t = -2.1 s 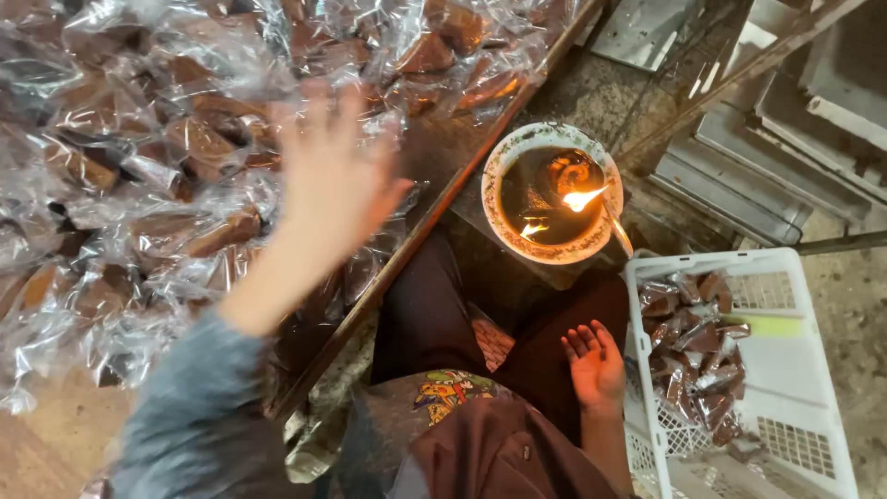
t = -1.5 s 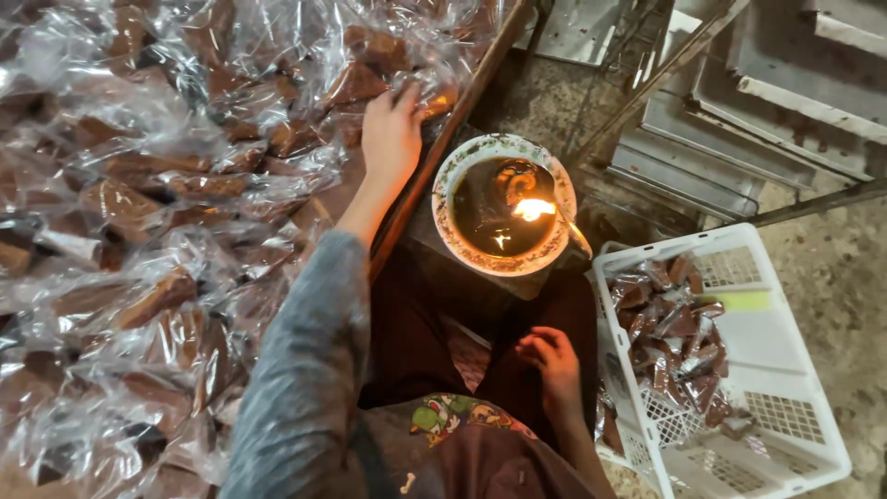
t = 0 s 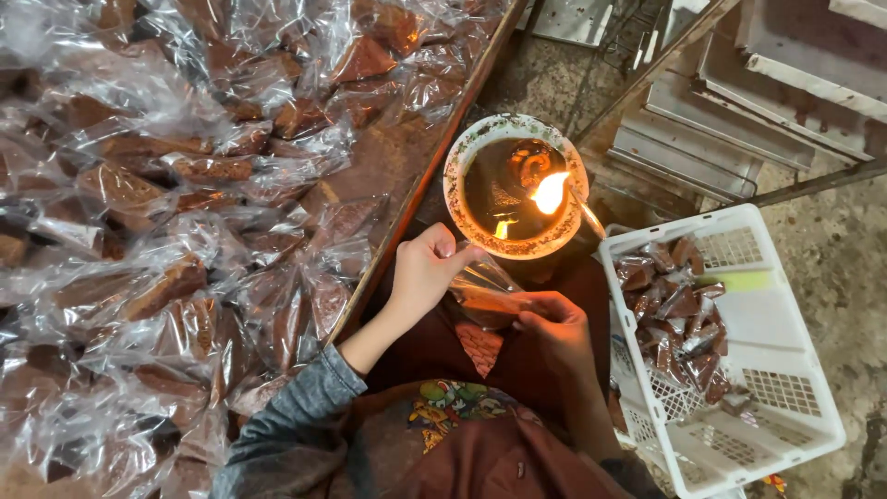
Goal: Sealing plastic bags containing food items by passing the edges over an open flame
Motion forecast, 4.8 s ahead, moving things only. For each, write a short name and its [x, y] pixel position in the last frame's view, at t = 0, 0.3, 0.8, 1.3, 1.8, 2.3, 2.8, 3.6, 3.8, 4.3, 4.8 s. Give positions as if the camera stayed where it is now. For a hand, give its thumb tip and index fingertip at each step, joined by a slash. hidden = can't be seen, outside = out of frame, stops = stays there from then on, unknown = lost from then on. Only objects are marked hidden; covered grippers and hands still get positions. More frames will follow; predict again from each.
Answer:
brown food wedge in clear plastic bag: [485, 295] [510, 281] [537, 280] [549, 292] [520, 320] [558, 261] [542, 276] [715, 302] hidden hidden hidden
brown food wedge in clear plastic bag: [394, 28] [394, 28] [394, 28] [394, 28] [394, 28] [394, 28] [394, 28] [394, 28] [410, 64] [452, 154] [494, 244]
left hand: [480, 255]/[443, 262] [483, 250]/[487, 235] [511, 286]/[499, 279] [515, 289]/[493, 289] [526, 342]/[523, 334] [531, 350]/[547, 344] [514, 275]/[540, 307] [504, 205]/[496, 180] [450, 39]/outside [380, 37]/[374, 9] [506, 265]/[485, 215]
right hand: [518, 315]/[524, 300] [561, 294]/[562, 299] [573, 300]/[583, 295] [594, 286]/[618, 302] [514, 338]/[517, 302] [567, 241]/[559, 249] [543, 248]/[542, 265] [675, 305]/[673, 283] [594, 300]/[600, 287] [566, 301]/[554, 292] [524, 275]/[536, 232]

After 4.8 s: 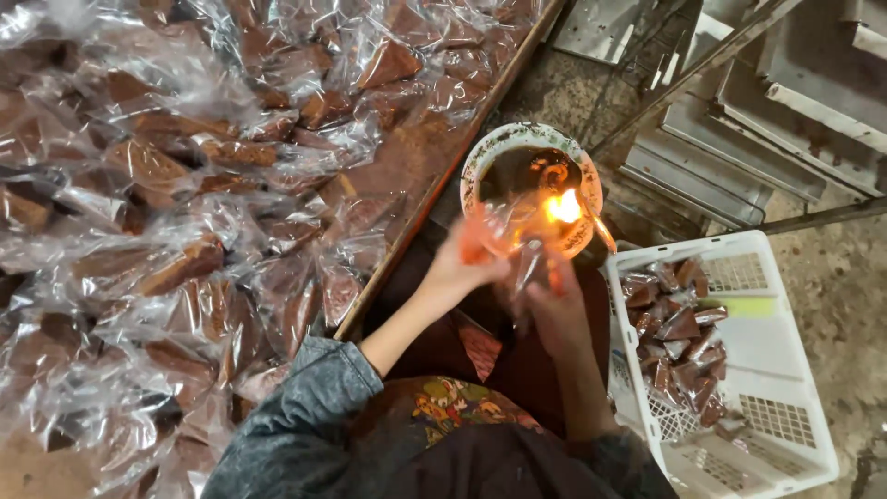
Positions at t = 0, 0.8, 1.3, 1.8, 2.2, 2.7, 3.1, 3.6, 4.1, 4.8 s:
brown food wedge in clear plastic bag: [502, 247] [448, 302] [463, 293] [504, 279] [504, 284] [489, 283] [503, 290] [519, 304] [527, 349] [513, 331]
left hand: [507, 269]/[489, 218] [492, 248]/[468, 256] [505, 279]/[491, 270] [494, 269]/[485, 270] [488, 265]/[481, 263] [506, 285]/[480, 256] [494, 289]/[480, 282] [496, 291]/[485, 297] [524, 404]/[507, 395] [526, 365]/[514, 363]
right hand: [525, 280]/[540, 239] [448, 339]/[463, 289] [503, 308]/[506, 282] [561, 302]/[560, 308] [529, 316]/[550, 289] [553, 297]/[548, 316] [539, 316]/[543, 311] [578, 337]/[595, 340] [566, 314]/[583, 322] [523, 361]/[539, 313]

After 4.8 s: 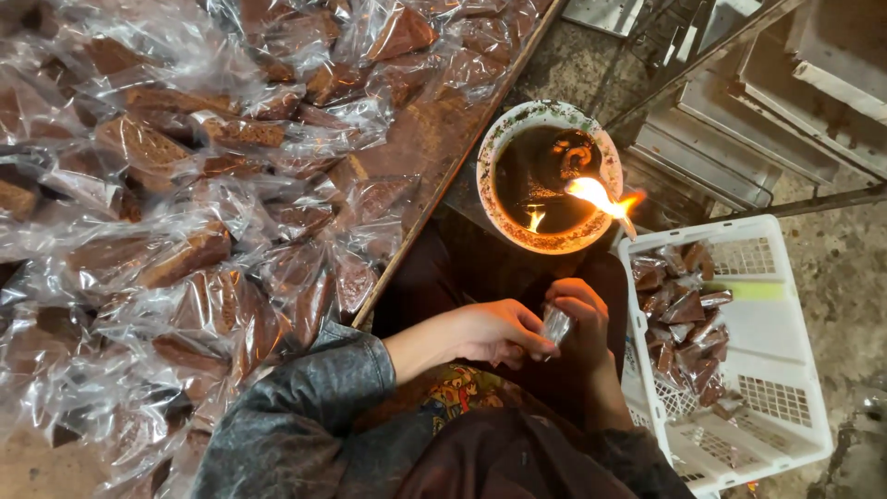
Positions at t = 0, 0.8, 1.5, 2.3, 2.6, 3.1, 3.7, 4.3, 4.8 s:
brown food wedge in clear plastic bag: [556, 326] [571, 243] [550, 265] [567, 288] [676, 283] hidden hidden hidden hidden
brown food wedge in clear plastic bag: hidden hidden hidden hidden hidden hidden [433, 229] [514, 260] [528, 292]
left hand: [552, 353]/[539, 351] [546, 356]/[540, 357] [512, 233]/[525, 265] [546, 297]/[549, 274] [463, 199]/[460, 176] [328, 107]/[322, 105] [451, 262]/[442, 167] [526, 281]/[509, 264] [520, 297]/[519, 279]
right hand: [542, 347]/[558, 299] [583, 220]/[589, 220] [560, 262]/[579, 241] [543, 304]/[608, 266] [655, 320]/[590, 268] [533, 312]/[507, 289] [439, 215]/[442, 199] [514, 289]/[528, 260] [521, 302]/[486, 308]

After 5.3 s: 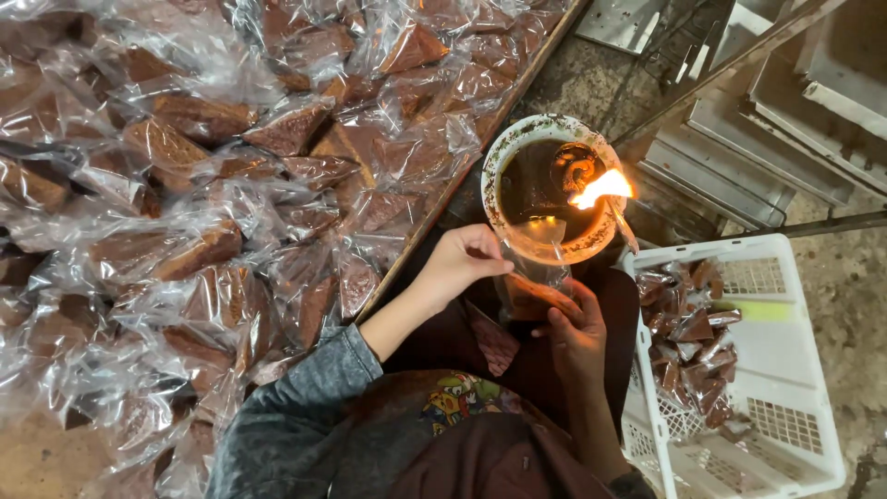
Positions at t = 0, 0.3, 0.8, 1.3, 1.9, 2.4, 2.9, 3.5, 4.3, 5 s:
brown food wedge in clear plastic bag: [535, 286] [536, 286] [557, 281] [554, 282] [574, 311] [583, 289] [583, 295] [527, 326] [583, 257] [556, 277]
left hand: [516, 270]/[505, 259] [507, 271]/[499, 270] [516, 277]/[509, 265] [518, 272]/[496, 274] [519, 338]/[537, 321] [536, 306]/[530, 287] [534, 303]/[534, 295] [536, 336]/[537, 325] [549, 370]/[560, 327] [543, 280]/[540, 255]
right hand: [552, 310]/[570, 284] [564, 301]/[565, 310] [600, 288]/[599, 272] [593, 297]/[602, 300] [620, 286]/[630, 302] [619, 265]/[634, 276] [610, 279]/[624, 292] [529, 330]/[523, 297] [600, 223]/[591, 241] [577, 272]/[581, 295]

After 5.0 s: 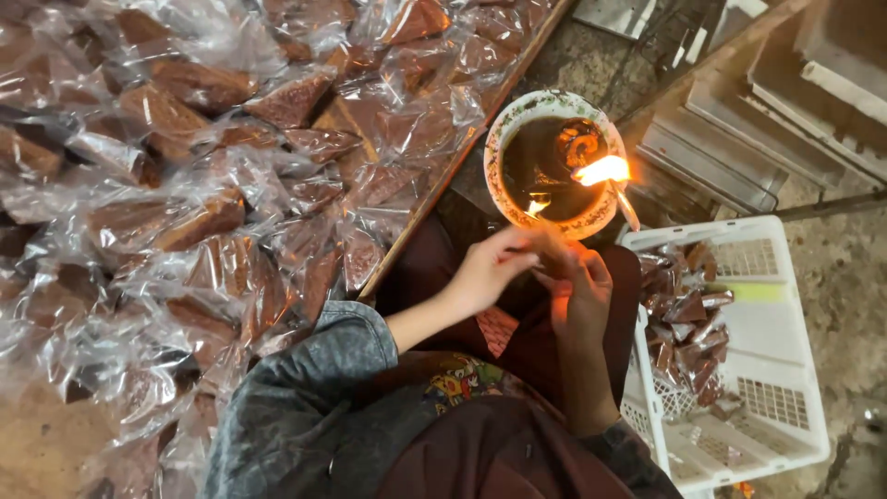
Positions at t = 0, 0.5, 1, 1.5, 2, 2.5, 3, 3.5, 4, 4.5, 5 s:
brown food wedge in clear plastic bag: [552, 255] [711, 333] [738, 387] stops
brown food wedge in clear plastic bag: [420, 125] [467, 198] [515, 271] [483, 258] [514, 250] [533, 257] [540, 257] [586, 315] [557, 286] [583, 240] [548, 258]
left hand: [538, 259]/[535, 234] [419, 112]/[420, 85] [504, 241]/[526, 207] [485, 206]/[478, 223] [489, 223]/[483, 217] [508, 242]/[502, 242] [522, 264]/[508, 249] [527, 338]/[543, 320] [536, 337]/[554, 309] [548, 322]/[553, 311] [510, 222]/[534, 238]
right hand: [572, 251]/[575, 274] [662, 276]/[662, 259] [538, 282]/[545, 267] [497, 288]/[504, 259] [562, 267]/[563, 278] [553, 281]/[575, 268] [563, 273]/[573, 280] [631, 284]/[650, 299] [544, 289]/[536, 278] [590, 210]/[613, 198] [560, 260]/[602, 227]

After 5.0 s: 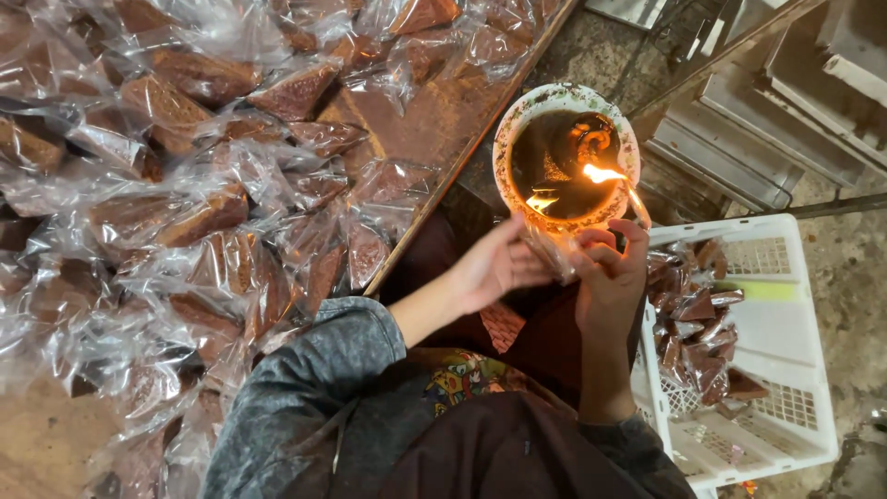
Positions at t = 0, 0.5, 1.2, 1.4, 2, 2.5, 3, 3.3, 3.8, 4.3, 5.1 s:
brown food wedge in clear plastic bag: [557, 252] [561, 235] hidden hidden hidden hidden hidden hidden hidden hidden hidden
brown food wedge in clear plastic bag: [297, 91] [297, 91] [279, 72] [311, 58] [522, 285] [519, 265] [508, 265] [535, 244] [540, 241] [554, 310] [606, 274]
left hand: [519, 215]/[543, 233] [544, 241]/[547, 209] [296, 86]/[287, 63] [307, 85]/[297, 54] [518, 275]/[511, 265] [497, 242]/[493, 241] [491, 229]/[494, 215] [507, 246]/[495, 241] [493, 223]/[481, 229] [551, 354]/[549, 347] [538, 406]/[541, 411]
right hand: [570, 255]/[613, 223] [558, 240]/[626, 220] [654, 310]/[670, 301] [624, 300]/[628, 294] [525, 312]/[543, 270] [548, 289]/[560, 279] [560, 275]/[554, 291] [585, 253]/[579, 256] [572, 257]/[588, 260] [565, 278]/[574, 263] [627, 251]/[618, 249]

